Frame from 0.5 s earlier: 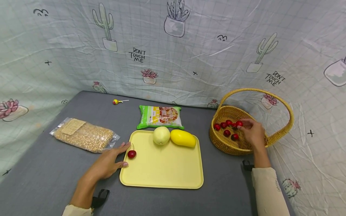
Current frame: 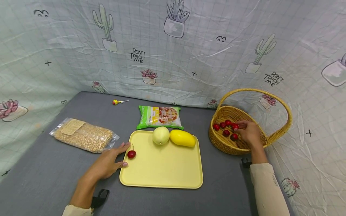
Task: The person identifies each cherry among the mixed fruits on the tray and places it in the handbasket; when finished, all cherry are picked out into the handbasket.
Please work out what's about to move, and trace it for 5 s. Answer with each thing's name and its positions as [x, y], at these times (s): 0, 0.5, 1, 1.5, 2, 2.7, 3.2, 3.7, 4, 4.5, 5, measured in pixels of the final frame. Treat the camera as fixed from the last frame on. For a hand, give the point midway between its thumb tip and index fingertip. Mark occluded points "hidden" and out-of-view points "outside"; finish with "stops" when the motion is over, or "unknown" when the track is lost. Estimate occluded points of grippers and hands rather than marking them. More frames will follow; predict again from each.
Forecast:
right hand: [235, 127] [234, 128] [238, 120] [235, 116] [217, 118] [184, 130] [165, 140] [149, 149] [142, 154] [134, 157] [131, 157]

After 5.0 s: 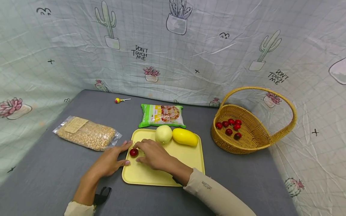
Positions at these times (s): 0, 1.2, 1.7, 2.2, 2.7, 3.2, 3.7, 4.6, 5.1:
dark red cherry: [134, 152] [139, 149] [147, 142] [160, 133] [178, 123] [199, 117] [218, 116] [244, 119] [248, 122]
right hand: [134, 155] [137, 151] [146, 143] [160, 134] [177, 125] [198, 119] [218, 117] [243, 120] [248, 123]

